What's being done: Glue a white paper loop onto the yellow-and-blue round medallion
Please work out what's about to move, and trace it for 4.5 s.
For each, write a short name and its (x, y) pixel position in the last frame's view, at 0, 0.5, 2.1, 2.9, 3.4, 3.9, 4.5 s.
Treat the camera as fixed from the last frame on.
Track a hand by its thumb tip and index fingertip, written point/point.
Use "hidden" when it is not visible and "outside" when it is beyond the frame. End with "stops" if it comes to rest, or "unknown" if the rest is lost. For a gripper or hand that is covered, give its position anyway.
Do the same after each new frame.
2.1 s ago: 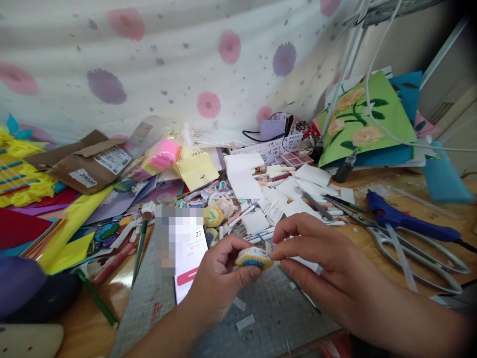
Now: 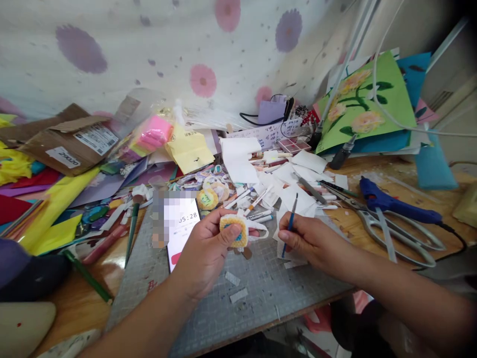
thin blue paintbrush: (290, 225) (343, 166) (378, 70) hidden hidden hidden (318, 174)
left hand: (245, 222)/(241, 219) (246, 227)/(242, 222) (246, 228)/(245, 226) (241, 228)/(239, 223) (240, 228)/(239, 223) (241, 233)/(238, 228) (245, 239)/(246, 233)
right hand: (277, 234)/(283, 243) (324, 177)/(315, 189) (366, 96)/(353, 122) outside unknown

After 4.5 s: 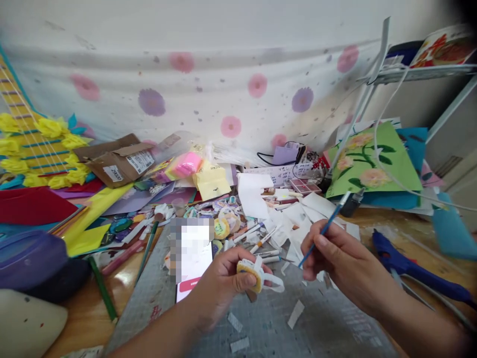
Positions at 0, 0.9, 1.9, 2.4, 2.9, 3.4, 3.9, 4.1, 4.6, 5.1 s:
yellow-and-blue medallion with white paper loop: (250, 275) (255, 285) (245, 273) (247, 277) (249, 279) (246, 271) (245, 270) (256, 276) (259, 276) (256, 269)
thin blue paintbrush: (326, 227) (339, 263) (328, 293) (326, 281) (349, 280) (360, 282) (352, 280) (330, 286) (329, 280) (367, 285)
left hand: (258, 277)/(258, 271) (266, 288)/(263, 279) (254, 261)/(251, 264) (256, 268)/(254, 263) (258, 267)/(256, 268) (252, 261)/(250, 256) (250, 255)/(248, 259) (259, 270)/(254, 269) (260, 268)/(249, 269) (256, 263)/(248, 265)
right hand: (313, 236)/(311, 248) (288, 272)/(284, 282) (293, 284)/(281, 281) (288, 258)/(279, 252) (289, 269)/(303, 262) (321, 277)/(321, 270) (312, 260)/(298, 265) (291, 274)/(286, 261) (280, 267)/(288, 257) (328, 264)/(309, 270)

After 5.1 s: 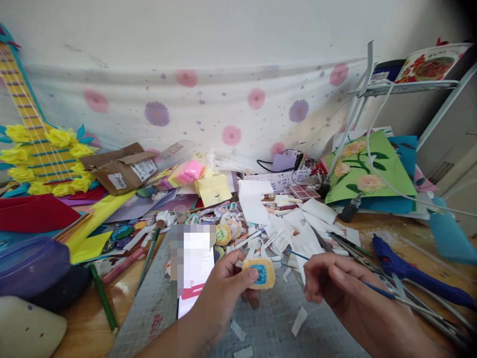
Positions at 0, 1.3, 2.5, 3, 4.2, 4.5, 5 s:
yellow-and-blue medallion with white paper loop: (259, 273) (277, 317) stops
thin blue paintbrush: (365, 284) outside outside outside outside outside outside
left hand: (259, 268)/(250, 270) outside outside outside outside outside outside
right hand: (327, 265)/(310, 272) outside outside outside outside outside outside

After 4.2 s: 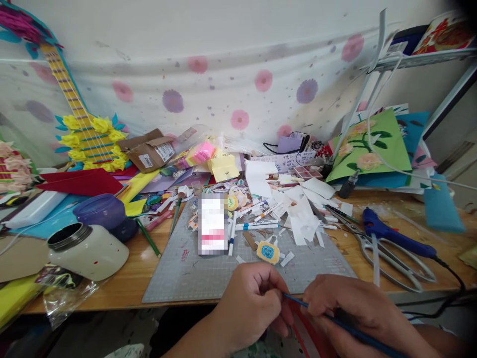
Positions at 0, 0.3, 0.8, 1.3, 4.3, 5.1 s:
thin blue paintbrush: (350, 329) (361, 322) (365, 311) (361, 297) (372, 318) (380, 323)
left hand: (283, 299)/(289, 298) (282, 299)/(288, 298) (285, 292)/(289, 292) (282, 282)/(289, 281) (290, 280)/(290, 287) (292, 276)/(290, 284)
right hand: (311, 309)/(308, 332) (317, 307)/(313, 323) (308, 294)/(310, 306) (306, 289)/(314, 293) (318, 297)/(318, 314) (321, 296)/(321, 316)

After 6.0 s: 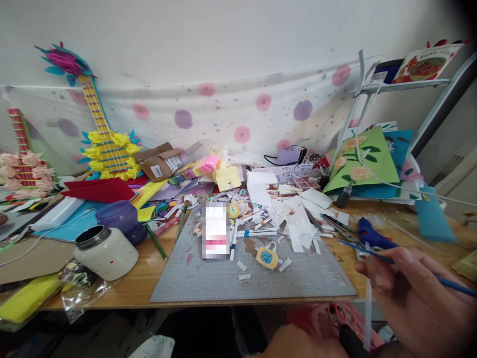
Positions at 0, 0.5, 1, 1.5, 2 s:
yellow-and-blue medallion with white paper loop: (267, 258) (267, 258) (265, 256) (265, 238) (255, 220)
thin blue paintbrush: (312, 277) (294, 275) (282, 273) (287, 250) (292, 254)
left hand: outside (250, 280)/(256, 285) (243, 254)/(250, 249) (268, 238)/(264, 219) (257, 222)/(255, 210)

